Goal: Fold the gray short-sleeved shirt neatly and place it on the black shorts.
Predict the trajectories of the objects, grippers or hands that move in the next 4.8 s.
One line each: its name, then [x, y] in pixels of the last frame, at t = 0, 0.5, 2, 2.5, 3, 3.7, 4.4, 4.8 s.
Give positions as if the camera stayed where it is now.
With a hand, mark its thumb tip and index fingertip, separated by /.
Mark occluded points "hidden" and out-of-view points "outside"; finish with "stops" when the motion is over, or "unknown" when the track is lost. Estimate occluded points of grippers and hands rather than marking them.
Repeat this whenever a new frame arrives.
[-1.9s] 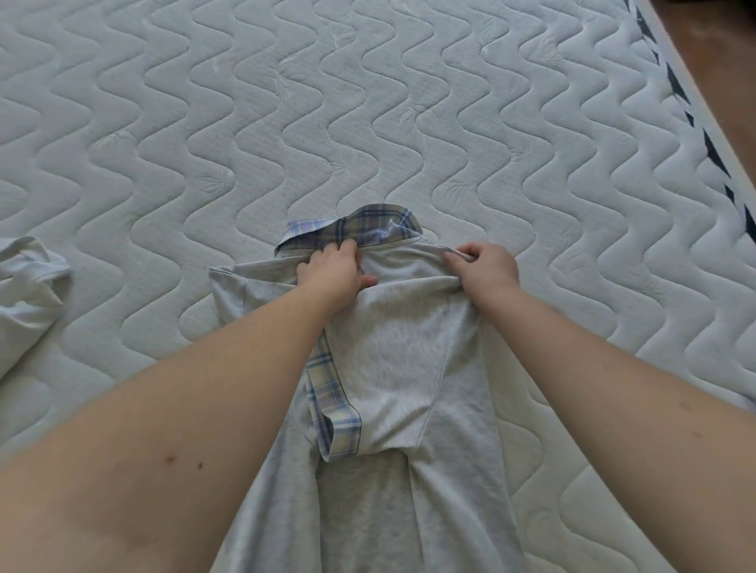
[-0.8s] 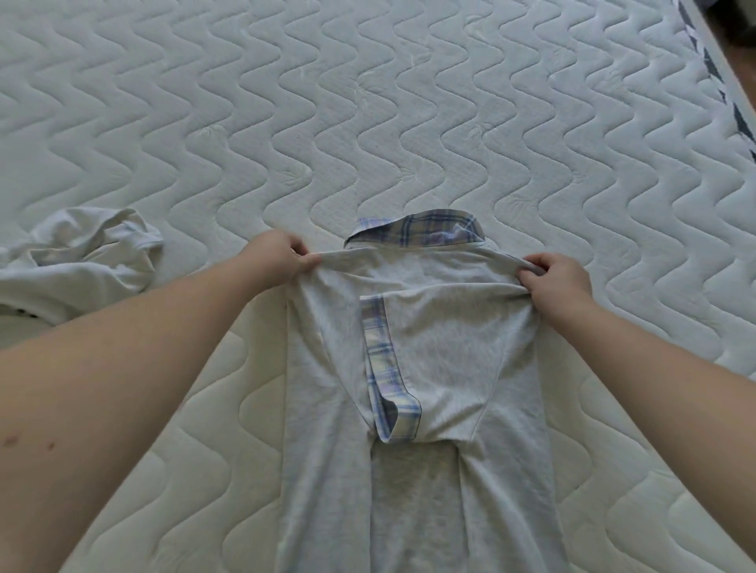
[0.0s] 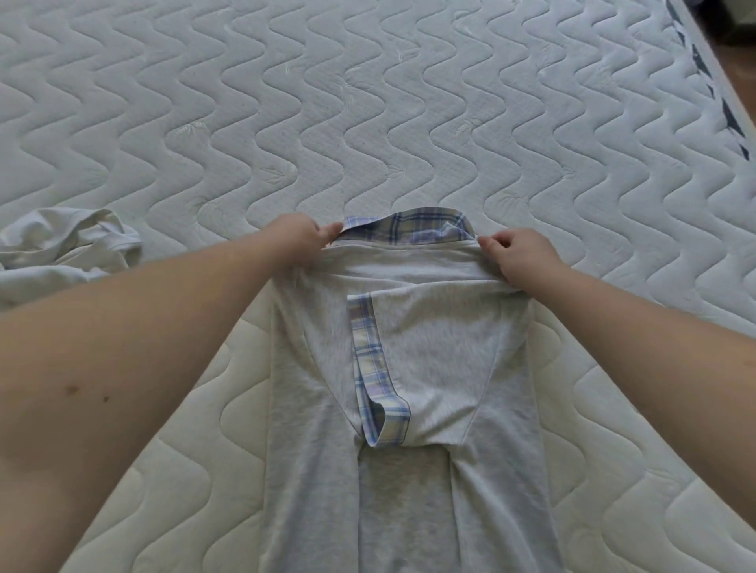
left hand: [342, 232]/[314, 251] [332, 215]/[322, 230] [342, 284]/[335, 280] [326, 243]/[309, 246] [311, 238]/[300, 238] [295, 237]/[288, 245] [452, 290]/[450, 251] [450, 244]/[455, 234]
right hand: [476, 236]/[479, 247] [474, 235]/[481, 234] [430, 292]/[431, 282] [434, 293]/[440, 281] [442, 291]/[451, 288] [347, 270]/[355, 266] [480, 279]/[486, 246] [512, 292]/[506, 277]

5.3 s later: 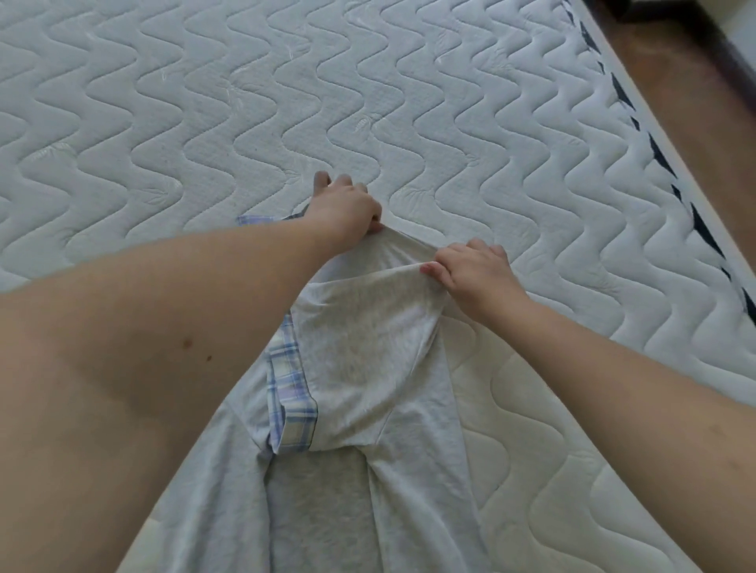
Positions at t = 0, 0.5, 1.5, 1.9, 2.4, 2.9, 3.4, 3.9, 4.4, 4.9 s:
gray short-sleeved shirt with plaid collar: [331, 396] [323, 398] [324, 409] [325, 408] [323, 442] [327, 496] [326, 508] outside outside outside
left hand: [380, 218]/[373, 220] [382, 259]/[367, 237] [317, 312]/[290, 318] [295, 306]/[268, 312] [229, 400]/[191, 353] outside outside outside outside unknown
right hand: [424, 260]/[439, 271] [426, 267]/[440, 271] [424, 268]/[440, 286] [426, 247]/[452, 275] [409, 409]/[448, 373] outside outside outside outside unknown

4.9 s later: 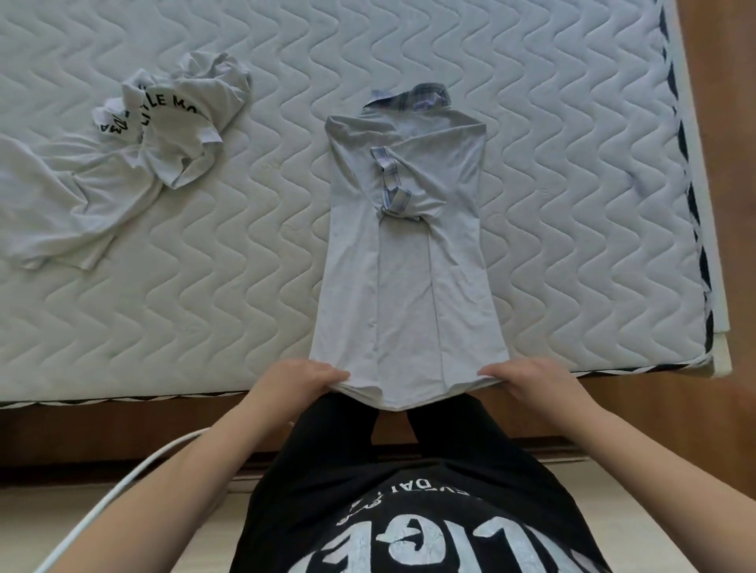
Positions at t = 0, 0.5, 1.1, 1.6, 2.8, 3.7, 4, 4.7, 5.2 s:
gray short-sleeved shirt with plaid collar: [406, 242] [403, 246] [404, 205] [404, 210] [405, 207] outside [418, 95] [410, 173] [411, 172]
left hand: [328, 402]/[342, 385] [331, 325]/[346, 324] [345, 168]/[362, 176] [354, 134]/[361, 137] [363, 149]/[352, 143] outside [352, 114]/[364, 109] [359, 234]/[357, 225] [397, 205]/[391, 198]
right hand: [505, 390]/[487, 375] [486, 340]/[471, 325] [474, 168]/[464, 169] [463, 138]/[460, 140] [450, 155]/[458, 152] outside [487, 139]/[475, 136] [473, 234]/[471, 223] [453, 191]/[453, 192]

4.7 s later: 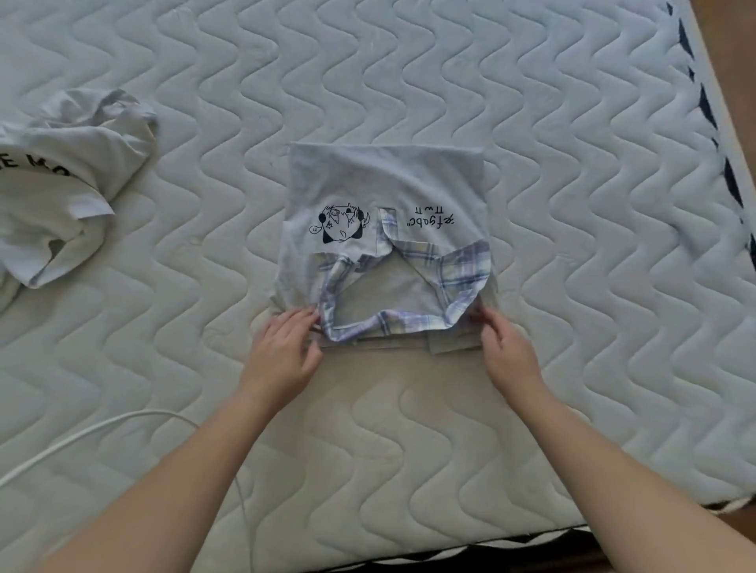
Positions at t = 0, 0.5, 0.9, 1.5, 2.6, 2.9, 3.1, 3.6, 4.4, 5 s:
left hand: [316, 343]/[315, 321] [371, 290]/[361, 280] [370, 297]/[370, 278] [355, 318]/[339, 288] [380, 326]/[398, 321] [383, 334]/[401, 330] [388, 337]/[403, 335] [415, 283]/[402, 258] [394, 280]/[387, 260] [336, 324]/[338, 336]
right hand: [482, 328]/[476, 308] [449, 270]/[448, 267] [421, 288]/[409, 293] [447, 285]/[459, 291] [452, 292]/[450, 301] [458, 283]/[465, 287] [445, 295]/[464, 304] [442, 321]/[453, 298] [447, 342]/[477, 319] [439, 321]/[443, 320]

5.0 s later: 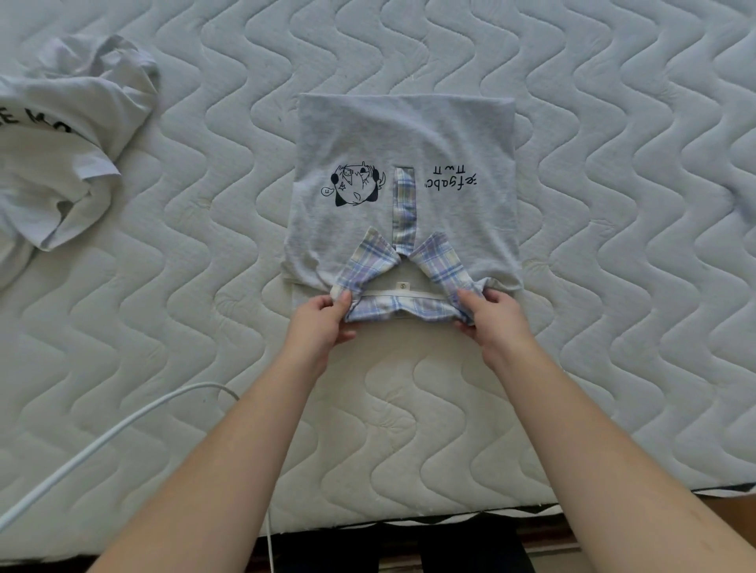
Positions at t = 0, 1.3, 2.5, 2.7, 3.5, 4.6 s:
gray short-sleeved shirt with plaid collar: [404, 207] [404, 207] [406, 210] [406, 210] [418, 343] hidden
left hand: [348, 292]/[350, 304] [299, 253]/[290, 263] [314, 263]/[301, 271] [314, 264]/[313, 260] [246, 306]/[261, 293] unknown
right hand: [458, 290]/[461, 289] [499, 264]/[510, 270] [495, 254]/[506, 265] [489, 262]/[490, 266] [589, 303]/[562, 306] unknown

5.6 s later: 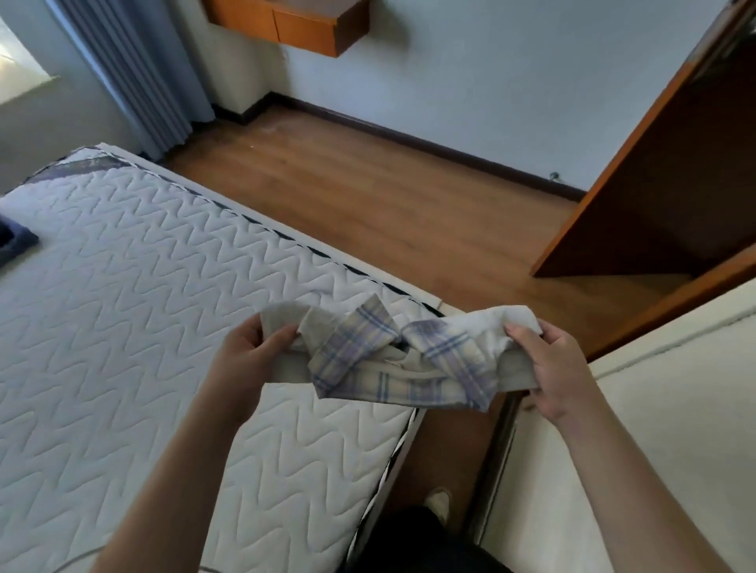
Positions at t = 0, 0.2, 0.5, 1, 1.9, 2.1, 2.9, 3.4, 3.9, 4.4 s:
gray short-sleeved shirt with plaid collar: [399, 354] [457, 324] [499, 292] [540, 239] [510, 166] [484, 158] [468, 116] [470, 97] [408, 97] [338, 73]
left hand: [296, 329]/[300, 319] [358, 291]/[367, 282] [413, 250]/[421, 246] [470, 191]/[474, 194] [449, 146]/[448, 152] [425, 146]/[424, 151] [414, 120]/[417, 115] [428, 102]/[426, 101] [361, 104]/[360, 103] [290, 73]/[290, 71]
right hand: [502, 322]/[496, 318] [557, 296]/[549, 292] [599, 277]/[590, 272] [638, 243]/[631, 236] [574, 150]/[571, 143] [543, 133]/[538, 132] [499, 93]/[495, 97] [483, 73]/[480, 73] [419, 69]/[418, 71] [354, 54]/[353, 56]

